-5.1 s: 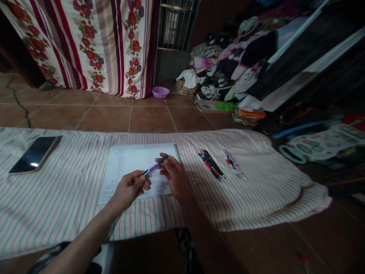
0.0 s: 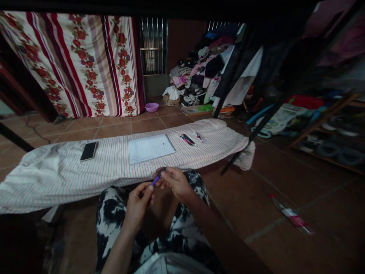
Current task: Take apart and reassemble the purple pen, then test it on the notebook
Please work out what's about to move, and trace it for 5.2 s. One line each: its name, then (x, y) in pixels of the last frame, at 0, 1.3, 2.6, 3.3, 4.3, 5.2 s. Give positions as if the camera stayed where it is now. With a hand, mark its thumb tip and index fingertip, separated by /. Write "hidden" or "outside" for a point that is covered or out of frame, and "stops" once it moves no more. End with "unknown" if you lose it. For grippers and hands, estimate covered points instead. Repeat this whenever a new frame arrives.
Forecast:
purple pen with black grip: (156, 180) (152, 192) stops
left hand: (155, 184)/(156, 185) (151, 201)/(151, 197) (152, 194)/(154, 196) (153, 195)/(155, 202) (153, 195)/(156, 197) (154, 195)/(156, 196)
right hand: (160, 171)/(157, 172) (158, 185)/(153, 184) (157, 180)/(152, 180) (157, 183)/(152, 182) stops

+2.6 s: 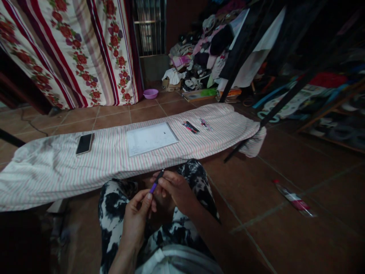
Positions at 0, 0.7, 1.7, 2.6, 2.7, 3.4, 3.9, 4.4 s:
left hand: (153, 194)/(155, 194) (154, 196)/(157, 202) (155, 196)/(158, 196) (155, 196)/(158, 195) (156, 196)/(157, 194) (153, 197)/(157, 198) stops

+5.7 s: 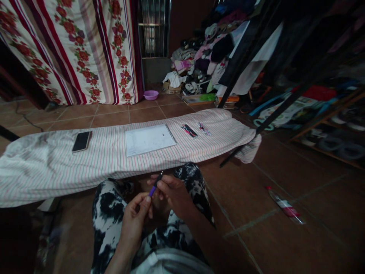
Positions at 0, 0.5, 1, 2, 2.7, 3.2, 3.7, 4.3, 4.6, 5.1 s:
purple pen with black grip: (153, 190) (155, 187) (155, 187) (155, 187) (154, 187) (153, 186) (154, 185) (156, 183) stops
left hand: (152, 196)/(155, 199) (146, 195)/(155, 199) (151, 196)/(156, 203) (150, 196)/(157, 201) (151, 196)/(156, 203) (151, 194)/(154, 202) (153, 193)/(157, 201) (154, 191)/(158, 199) (154, 191)/(158, 200) (156, 188)/(161, 192)
right hand: (157, 181)/(152, 180) (164, 173)/(161, 174) (163, 173)/(160, 175) (163, 174)/(157, 175) (159, 174)/(153, 174) (158, 172)/(153, 173) (159, 172)/(154, 173) (162, 169)/(156, 173) (161, 169)/(156, 173) (164, 167)/(158, 172)

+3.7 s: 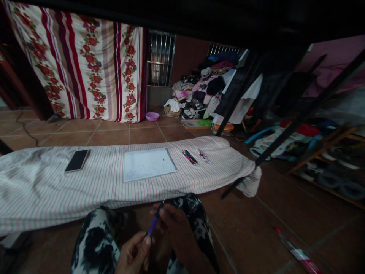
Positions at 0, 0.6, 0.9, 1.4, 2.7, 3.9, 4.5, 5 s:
purple pen with black grip: (153, 225) (155, 223) (155, 223) (157, 222) (149, 192) (152, 195) (151, 197) (151, 209)
small silver pen tip cone: (163, 159) (163, 159) (163, 159) (163, 159) (163, 159) hidden (164, 162) (165, 184)
left hand: (151, 237)/(153, 247) (153, 234)/(155, 244) (152, 234)/(155, 245) (155, 230)/(160, 234) (150, 192)/(152, 200) (153, 195)/(156, 202) (152, 198)/(154, 204) (154, 212)/(155, 215)
right hand: (160, 209)/(154, 209) (163, 205)/(155, 209) (162, 206)/(155, 209) (166, 203)/(158, 208) (167, 162)/(166, 162) (165, 160)/(163, 160) (163, 163)/(162, 162) (167, 182)/(164, 178)

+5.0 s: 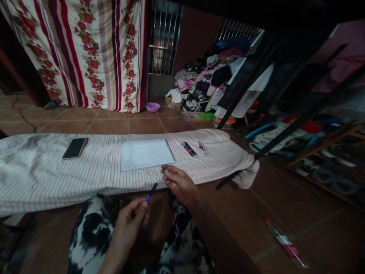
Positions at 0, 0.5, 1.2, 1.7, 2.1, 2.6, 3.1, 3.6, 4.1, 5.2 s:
purple pen with black grip: (148, 198) (146, 201) (147, 202) (147, 203) (145, 204) (145, 204) (142, 207) (141, 211) stops
small silver pen tip cone: (163, 174) (157, 183) (158, 184) (158, 184) (157, 185) (157, 186) (158, 189) hidden hidden hidden
left hand: (150, 201)/(152, 203) (148, 204)/(150, 205) (150, 206)/(152, 206) (148, 207)/(150, 206) (147, 208)/(149, 206) (145, 208)/(147, 204) (145, 210)/(146, 205) (144, 215)/(147, 207) (143, 213)/(144, 207) (143, 216)/(144, 210)
right hand: (164, 172)/(162, 168) (159, 180)/(157, 176) (160, 184)/(156, 179) (158, 186)/(155, 181) (157, 187)/(154, 182) (156, 187)/(154, 182) (157, 189)/(156, 185) (156, 191)/(160, 193) (155, 192)/(151, 184) (154, 197)/(150, 187)

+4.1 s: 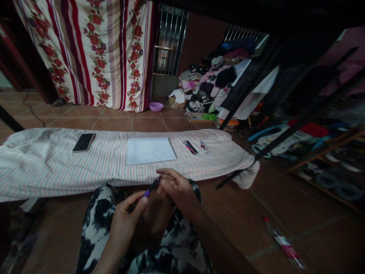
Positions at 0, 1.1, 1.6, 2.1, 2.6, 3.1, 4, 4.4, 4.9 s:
left hand: (148, 198)/(149, 194) (148, 200)/(149, 196) (149, 200)/(150, 198) stops
right hand: (159, 180)/(156, 174) (158, 184)/(155, 177) (158, 183)/(156, 181) (159, 183)/(155, 178) (160, 182)/(156, 182) (160, 184)/(158, 183) (161, 183)/(159, 183) (161, 183)/(157, 180) (162, 183)/(158, 182)

